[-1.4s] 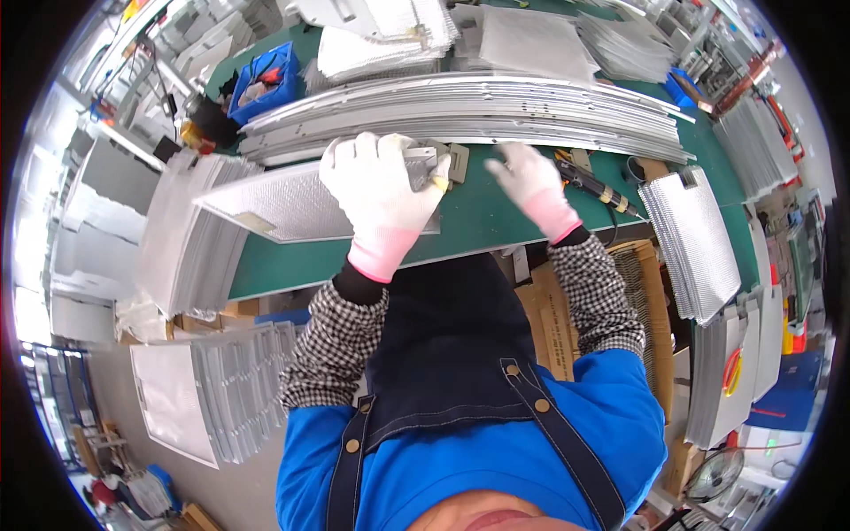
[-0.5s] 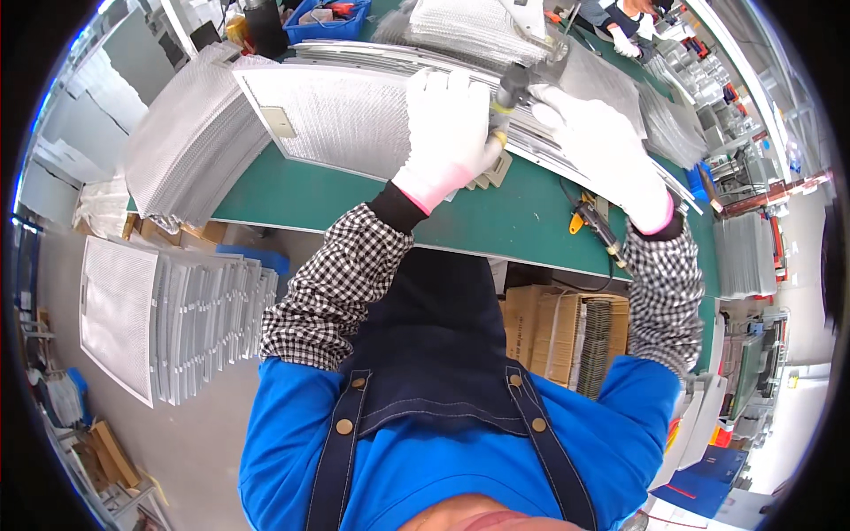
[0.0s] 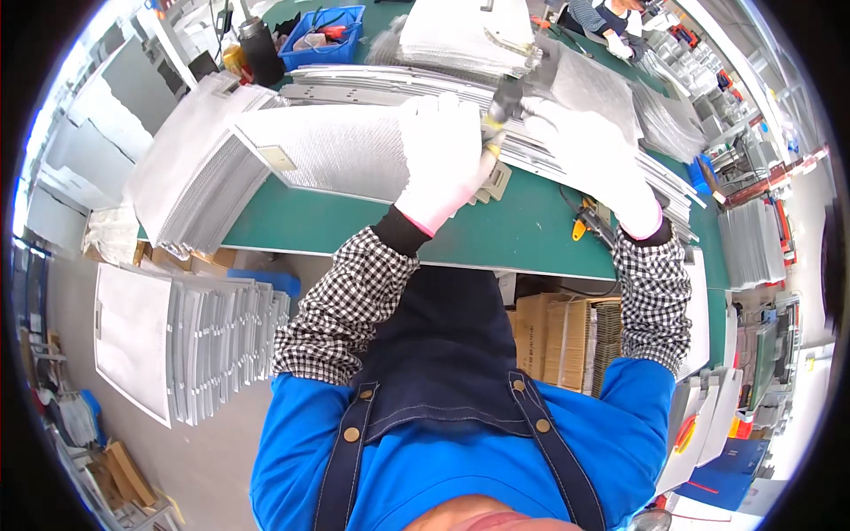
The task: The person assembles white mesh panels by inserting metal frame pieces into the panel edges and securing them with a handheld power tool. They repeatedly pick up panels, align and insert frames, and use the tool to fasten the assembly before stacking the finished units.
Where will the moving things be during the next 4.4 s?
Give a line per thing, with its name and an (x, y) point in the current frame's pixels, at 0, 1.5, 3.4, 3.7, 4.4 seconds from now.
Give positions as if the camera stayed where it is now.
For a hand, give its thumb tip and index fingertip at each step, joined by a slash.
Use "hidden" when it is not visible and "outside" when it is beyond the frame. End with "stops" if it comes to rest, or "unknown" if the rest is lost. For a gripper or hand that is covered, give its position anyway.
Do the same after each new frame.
framed mesh panel with latch: (352, 153) (382, 147) (356, 211) (357, 211) (454, 254)
small black-handled hammer: (534, 115) (561, 221) stops
power screwdriver with grey feeder housing: (507, 29) (483, 16) (636, 111) (575, 96) (440, 86)
left hand: (497, 136)/(473, 120) (513, 162)/(501, 145) (222, 209)/(217, 194) (220, 209)/(233, 194) (435, 212)/(428, 201)

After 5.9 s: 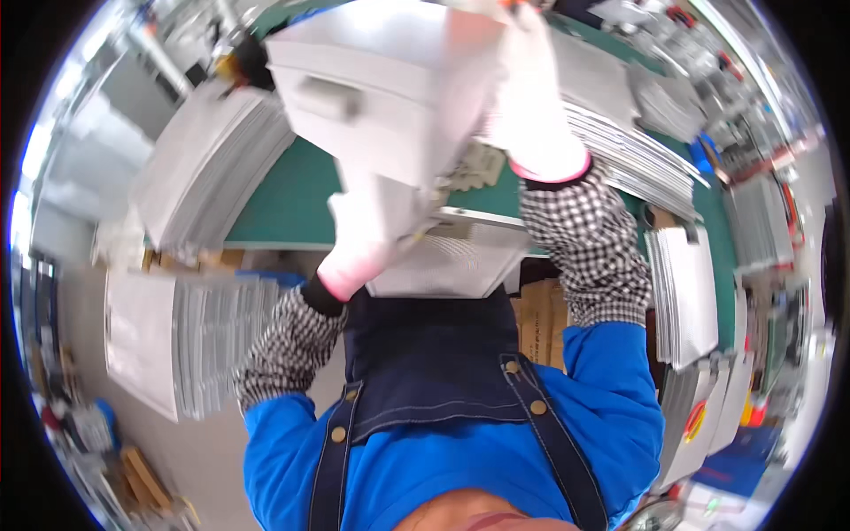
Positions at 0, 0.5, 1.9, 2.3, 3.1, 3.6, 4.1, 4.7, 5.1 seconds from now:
framed mesh panel with latch: (449, 256) (325, 198) (137, 337) stops
power screwdriver with grey feeder housing: (392, 106) outside stops
notched grey mesh sheet: (183, 159) (183, 159) (169, 164) (166, 169) (307, 137) (441, 226) (436, 231) (433, 226) (430, 214)
notched fine mesh sheet: hidden (581, 68) (603, 75) (587, 75) (657, 82) (449, 233) (445, 233) (441, 229) (438, 217)
left hand: (415, 220)/(413, 190) (232, 228)/(241, 227) (245, 104)/(238, 90) (252, 83)/(242, 66) (162, 93)/(185, 68) (349, 131)/(394, 128) (351, 137)/(396, 134) (359, 127)/(405, 124) (346, 128)/(392, 119)
right hand: outside (599, 46)/(614, 43) (687, 75)/(682, 66) (664, 93)/(667, 87) (676, 152)/(682, 136) (517, 261)/(513, 242) (511, 268)/(506, 250) (412, 250)/(415, 179) (361, 294)/(348, 233)

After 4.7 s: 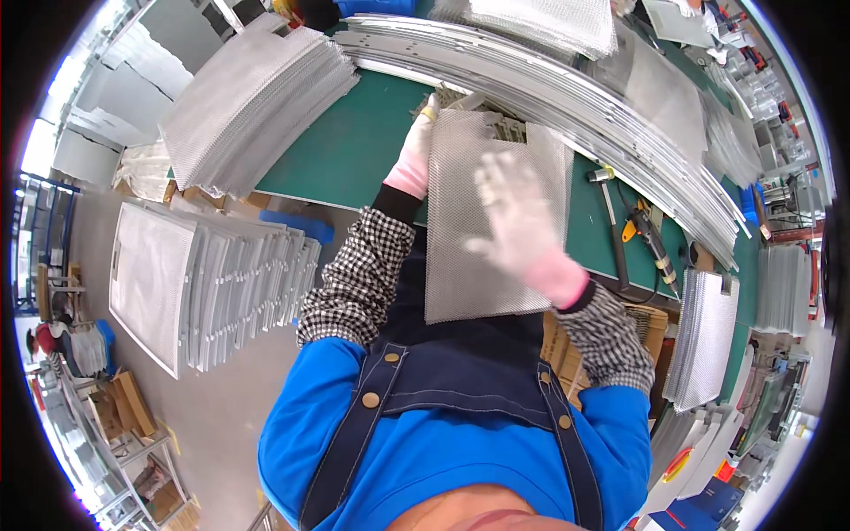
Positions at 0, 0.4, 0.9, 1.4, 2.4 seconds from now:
notched fine mesh sheet: (497, 219) (495, 205) (480, 210) (484, 212) (485, 224)
shiny coarse mesh sheet: (545, 16) (545, 16) (545, 16) outside (480, 225)
left hand: (431, 92)/(481, 100) (417, 90)/(469, 91) (408, 108)/(447, 106) (417, 111)/(458, 115) (398, 112)/(446, 118)
right hand: (466, 239)/(487, 165) (401, 272)/(400, 205) (576, 100)/(574, 79) (590, 3)/outside (553, 251)/(554, 232)

